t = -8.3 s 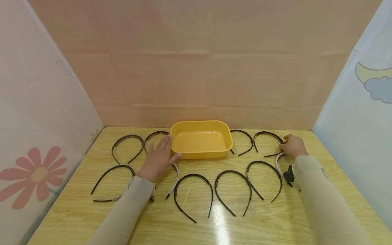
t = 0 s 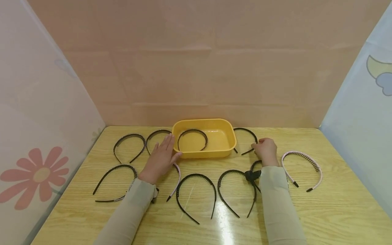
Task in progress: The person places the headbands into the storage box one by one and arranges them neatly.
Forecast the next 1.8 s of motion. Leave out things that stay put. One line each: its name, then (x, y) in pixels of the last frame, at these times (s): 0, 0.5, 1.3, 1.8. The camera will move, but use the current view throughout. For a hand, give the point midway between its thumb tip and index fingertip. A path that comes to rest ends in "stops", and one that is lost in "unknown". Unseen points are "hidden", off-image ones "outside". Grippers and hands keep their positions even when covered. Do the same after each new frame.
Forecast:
black toothed headband: (245, 140) (245, 141) (248, 139) (252, 131)
right hand: (261, 143) (261, 145) (264, 140) (271, 133)

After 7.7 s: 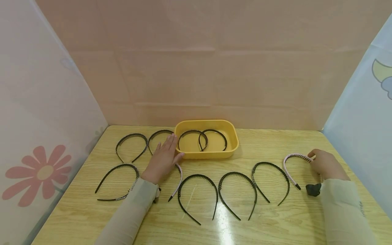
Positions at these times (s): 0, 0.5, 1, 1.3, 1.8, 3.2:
pink toothed headband: hidden hidden hidden (304, 159) (299, 145) (257, 131)

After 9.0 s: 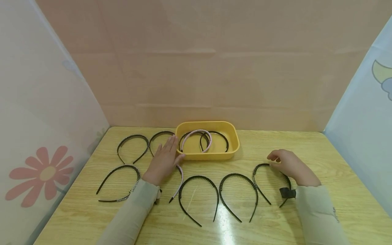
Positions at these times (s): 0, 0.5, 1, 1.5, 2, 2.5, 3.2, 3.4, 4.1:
black toothed headband: (272, 182) (272, 183) (272, 182) (272, 177) (271, 169) (269, 160) (260, 151) (255, 147) hidden
right hand: (274, 164) (279, 168) (281, 168) (282, 163) (282, 156) (284, 147) (280, 141) (276, 138) unknown

